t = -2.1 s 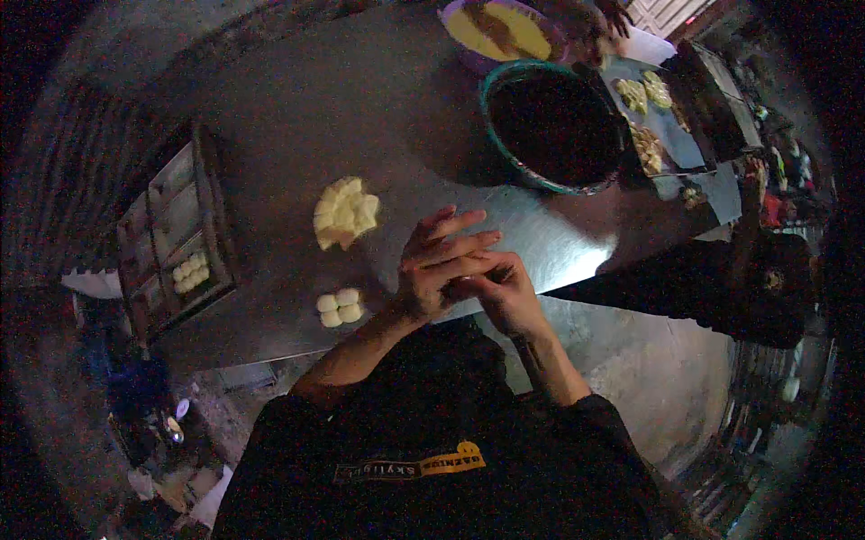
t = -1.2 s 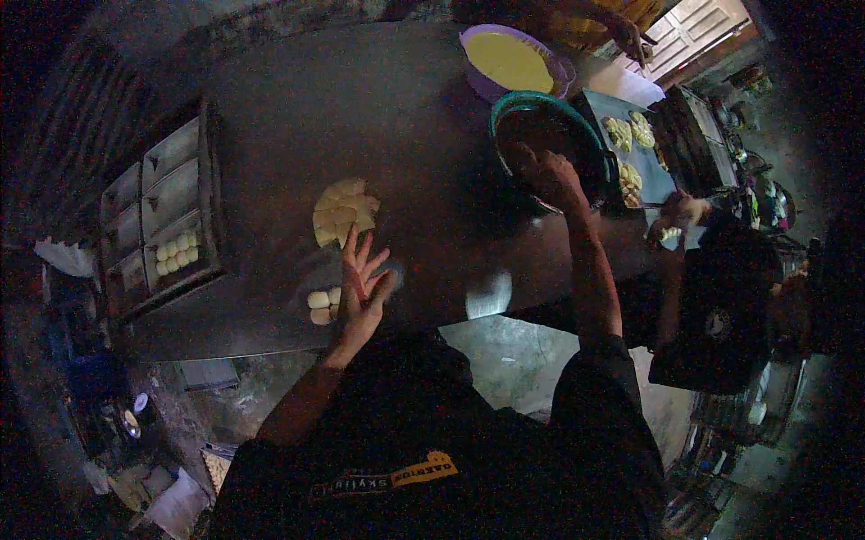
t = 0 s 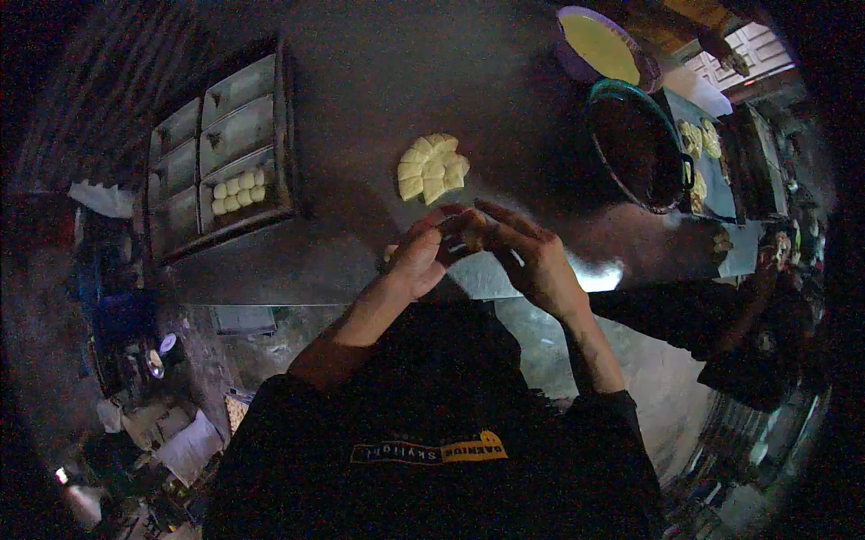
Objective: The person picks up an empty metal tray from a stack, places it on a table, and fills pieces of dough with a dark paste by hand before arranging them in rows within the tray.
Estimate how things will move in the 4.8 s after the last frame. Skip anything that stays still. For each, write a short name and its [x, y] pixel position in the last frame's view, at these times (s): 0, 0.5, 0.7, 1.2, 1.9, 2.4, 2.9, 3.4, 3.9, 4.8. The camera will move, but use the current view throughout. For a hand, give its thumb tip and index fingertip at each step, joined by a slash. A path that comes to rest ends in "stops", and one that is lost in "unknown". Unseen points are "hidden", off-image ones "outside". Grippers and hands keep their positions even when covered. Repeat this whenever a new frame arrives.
small pale dough piece: [470, 229] [516, 238] [506, 240] [482, 267] [443, 267] stops
small pale dough piece: hidden hidden hidden hidden hidden hidden [451, 170] [566, 212] [610, 270] [610, 146]
left hand: [463, 217]/[472, 212] [505, 245]/[501, 227] [493, 231]/[495, 225] [489, 285]/[482, 251] [428, 272]/[433, 232] [425, 264]/[423, 235] [442, 174]/[439, 151] [541, 206]/[542, 193] [610, 297]/[620, 265] [494, 238]/[452, 171]
right hand: [496, 253]/[479, 223] [528, 240]/[522, 229] [522, 242]/[515, 220] [492, 273]/[483, 260] [453, 273]/[442, 253] [459, 236]/[458, 223] [454, 170]/[457, 155] [568, 219]/[574, 201] [588, 271]/[591, 254] [618, 164]/[612, 144]

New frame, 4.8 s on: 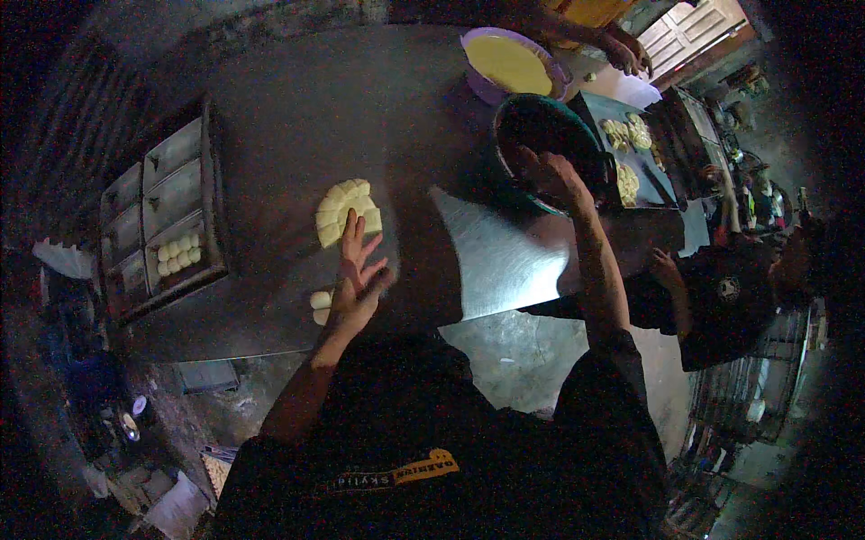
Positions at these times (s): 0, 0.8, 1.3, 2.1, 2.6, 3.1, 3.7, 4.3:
small pale dough piece: [528, 159] [357, 242] [375, 280] [415, 275] [390, 306] [361, 290] stops
small pale dough piece: hidden hidden hidden hidden hidden hidden [371, 216] [446, 254]
left hand: [404, 271]/[361, 213] [362, 266]/[363, 248] [367, 266]/[376, 260] [403, 278]/[411, 267] [386, 316]/[386, 299] [332, 282]/[331, 264] [360, 231]/[358, 214] [442, 254]/[448, 235]
right hand: [539, 175]/[531, 158] [381, 247]/[371, 232] [405, 291]/[385, 259] [437, 286]/[426, 272] [413, 326]/[400, 310] [375, 291]/[366, 272] [376, 227]/[373, 209] [449, 269]/[446, 258]

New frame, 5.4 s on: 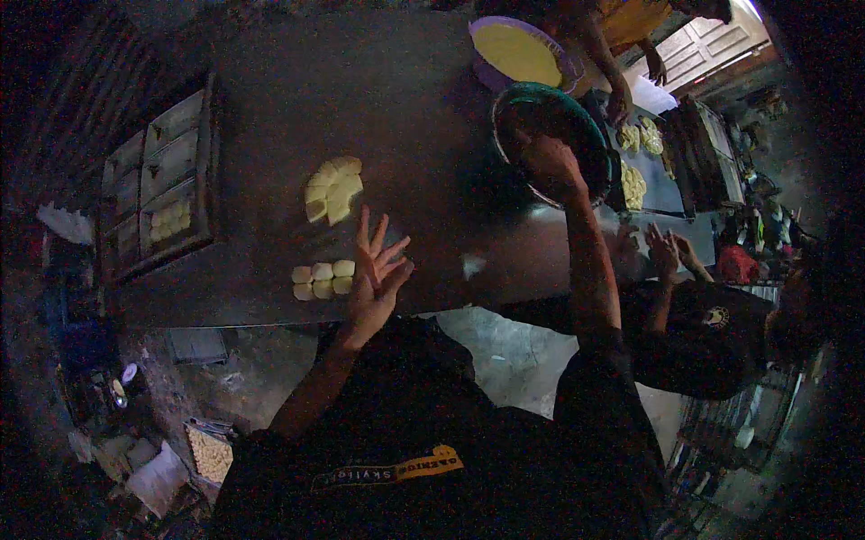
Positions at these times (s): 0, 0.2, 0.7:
small pale dough piece: [524, 143] [520, 145] [349, 216]
left hand: [407, 260]/[373, 214] [398, 254]/[405, 230] [333, 240]/[339, 231]
right hand: [525, 142]/[534, 144] [512, 143]/[519, 146] [351, 230]/[352, 208]

